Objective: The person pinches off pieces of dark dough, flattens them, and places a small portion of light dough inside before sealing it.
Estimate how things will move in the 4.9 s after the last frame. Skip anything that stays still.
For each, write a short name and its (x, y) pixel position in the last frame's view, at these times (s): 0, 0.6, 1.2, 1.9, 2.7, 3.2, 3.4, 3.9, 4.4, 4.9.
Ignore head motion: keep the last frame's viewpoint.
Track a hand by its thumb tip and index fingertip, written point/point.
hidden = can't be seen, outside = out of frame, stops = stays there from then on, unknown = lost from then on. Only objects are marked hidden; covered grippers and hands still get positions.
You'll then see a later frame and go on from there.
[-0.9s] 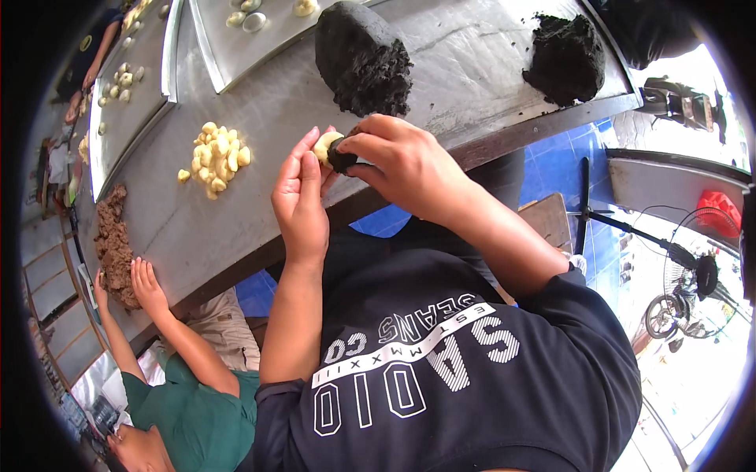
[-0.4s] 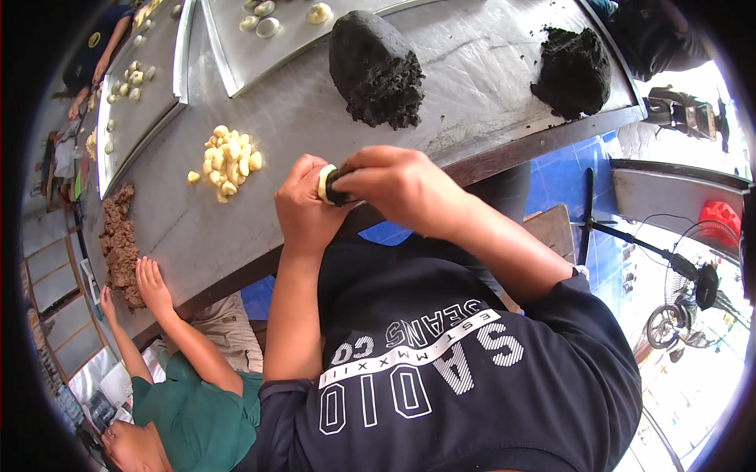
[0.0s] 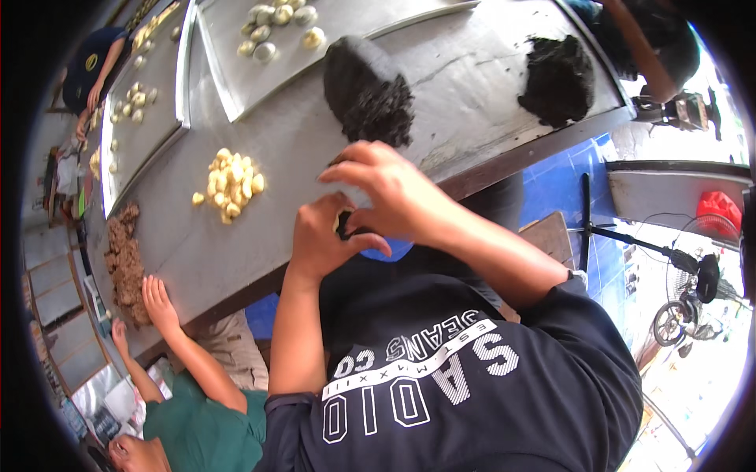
light dough piece: (339, 224) (333, 206) (329, 193) (341, 218) (315, 217) (306, 215) (312, 223) (321, 212) (329, 203) (332, 215)
small piece of dark dough filling: (345, 224) (335, 203) (333, 189) (346, 216) (320, 213) hidden hidden hidden hidden hidden
small lump of dark dough: hidden hidden hidden hidden hidden (366, 147) (361, 152) (357, 141) (388, 155) (384, 150)
left hand: (385, 238)/(349, 216) (323, 190)/(341, 195) (351, 193)/(341, 183) (387, 240)/(352, 210) (361, 223)/(337, 222) (347, 218)/(332, 223) (289, 197)/(321, 220) (315, 205)/(320, 223) (336, 205)/(321, 169) (341, 223)/(329, 177)
right hand: (354, 218)/(327, 181) (388, 162)/(373, 129) (382, 149)/(374, 134) (365, 209)/(354, 195) (403, 138)/(396, 125) (376, 156)/(373, 150) (378, 170)/(369, 165) (371, 172)/(366, 163) (391, 161)/(384, 148) (390, 167)/(381, 152)

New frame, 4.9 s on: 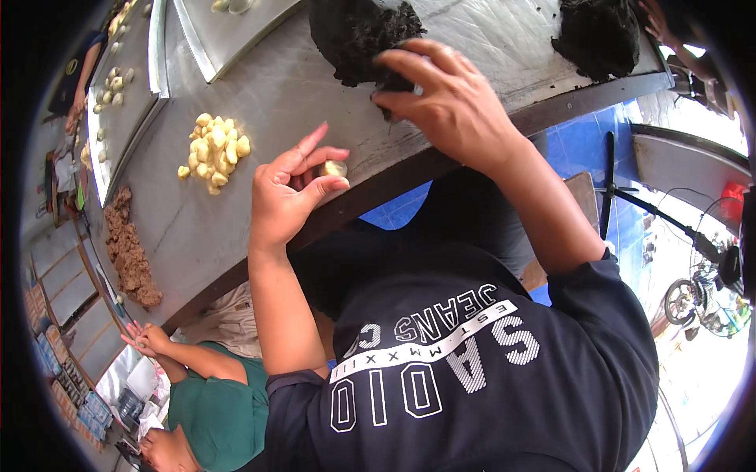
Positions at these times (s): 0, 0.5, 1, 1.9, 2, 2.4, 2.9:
light dough piece: (333, 171) (337, 168) (331, 172) (316, 169) (312, 171) hidden hidden
small lump of dark dough: (395, 92) (387, 89) (383, 96) (392, 100) (408, 99) stops
left hand: (344, 180)/(328, 126) (341, 170)/(326, 136) (330, 160)/(315, 159) (345, 178)/(310, 137) (340, 178)/(302, 133) (213, 135)/(198, 126) (252, 157)/(233, 151)
right hand: (403, 112)/(392, 95) (407, 115)/(386, 104) (393, 120)/(387, 112) (396, 121)/(388, 104) (404, 120)/(399, 101) (425, 112)/(407, 92) (417, 117)/(413, 95)

